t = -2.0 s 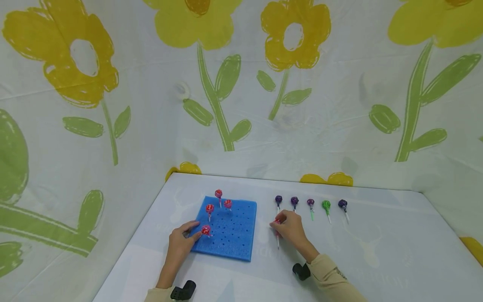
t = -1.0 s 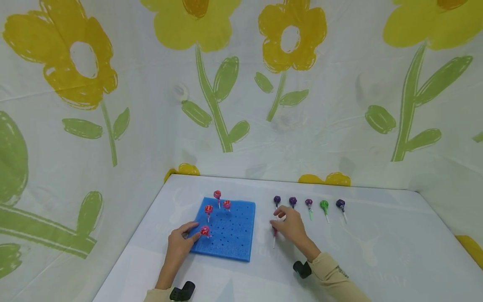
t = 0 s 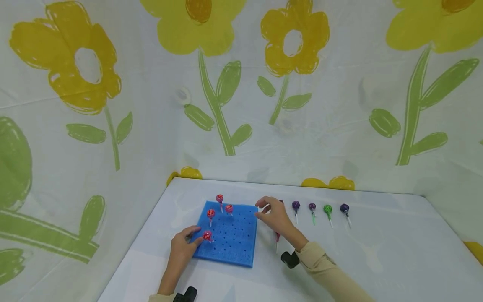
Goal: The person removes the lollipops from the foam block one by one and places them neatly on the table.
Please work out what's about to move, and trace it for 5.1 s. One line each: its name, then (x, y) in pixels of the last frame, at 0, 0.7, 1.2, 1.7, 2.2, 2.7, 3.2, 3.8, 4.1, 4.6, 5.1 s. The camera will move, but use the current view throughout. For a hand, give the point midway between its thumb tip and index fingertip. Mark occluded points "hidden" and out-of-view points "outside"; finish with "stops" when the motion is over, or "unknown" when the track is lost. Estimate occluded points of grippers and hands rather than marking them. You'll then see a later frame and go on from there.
pink wrapped lollipop: (229, 209) (229, 209) (229, 210) (228, 210) (229, 203) (238, 200) (248, 200) (260, 202) (266, 203) (275, 206) (284, 209)
right hand: (254, 211) (234, 207) (225, 212) (224, 211) (225, 203) (233, 199) (244, 199) (256, 201) (262, 202) (272, 205) (281, 209)

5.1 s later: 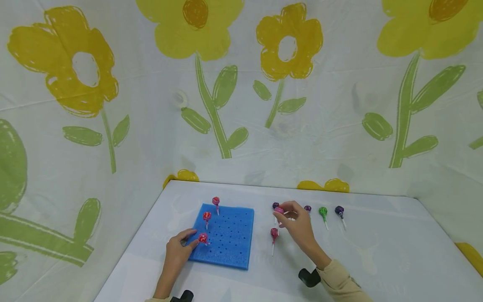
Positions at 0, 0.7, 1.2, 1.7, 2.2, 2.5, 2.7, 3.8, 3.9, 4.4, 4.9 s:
pink wrapped lollipop: (279, 211) (291, 217) (295, 224) (296, 229) (296, 232) (295, 234) (293, 233) (293, 236) stops
right hand: (276, 211) (288, 216) (292, 222) (293, 227) (293, 231) (292, 232) (290, 233) (290, 235) (291, 234) (287, 225) (269, 216)

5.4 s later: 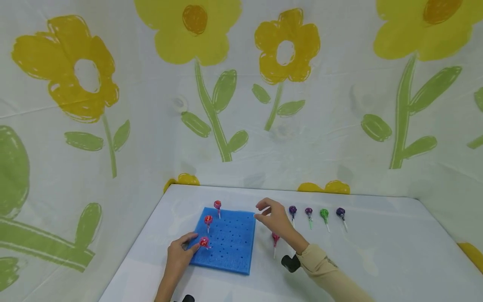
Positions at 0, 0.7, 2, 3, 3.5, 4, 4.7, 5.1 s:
pink-red wrapped lollipop: (217, 206) (217, 206) (217, 206) (228, 200) (238, 200) (245, 201) (259, 203) (269, 204)
right hand: (254, 213) (234, 206) (211, 208) (224, 199) (234, 199) (241, 199) (254, 202) (265, 203)

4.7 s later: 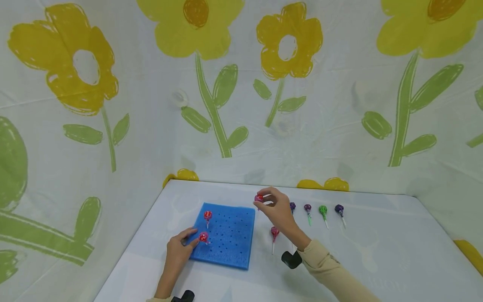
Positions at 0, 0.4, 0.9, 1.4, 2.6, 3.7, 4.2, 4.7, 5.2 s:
pink-red wrapped lollipop: (259, 200) (269, 200) (281, 202) (290, 207) (309, 220) (314, 232) (312, 234) stops
right hand: (254, 199) (265, 199) (277, 200) (286, 206) (306, 218) (310, 230) (309, 235) stops

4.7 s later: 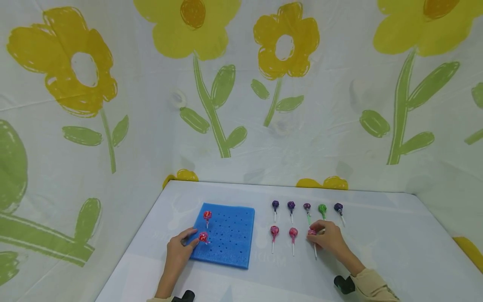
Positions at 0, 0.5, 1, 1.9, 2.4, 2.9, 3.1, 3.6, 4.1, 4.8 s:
right hand: (309, 235) (309, 233) (305, 224) (270, 219) (254, 217) (237, 216) (230, 216) (212, 216) (201, 218) (199, 219)

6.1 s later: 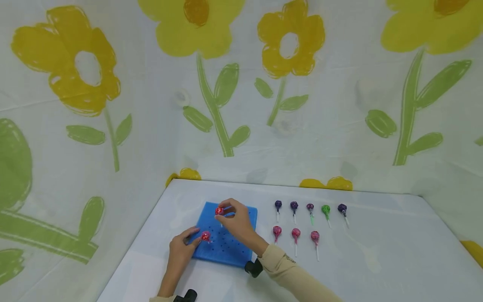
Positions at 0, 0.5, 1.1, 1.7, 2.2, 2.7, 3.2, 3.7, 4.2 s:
red wrapped lollipop: (220, 211) (233, 208) (248, 207) (266, 207) (278, 207) (290, 209) (303, 213) (315, 218) (326, 224)
right hand: (214, 212) (229, 208) (244, 208) (262, 208) (274, 207) (287, 208) (300, 212) (313, 217) (322, 222)

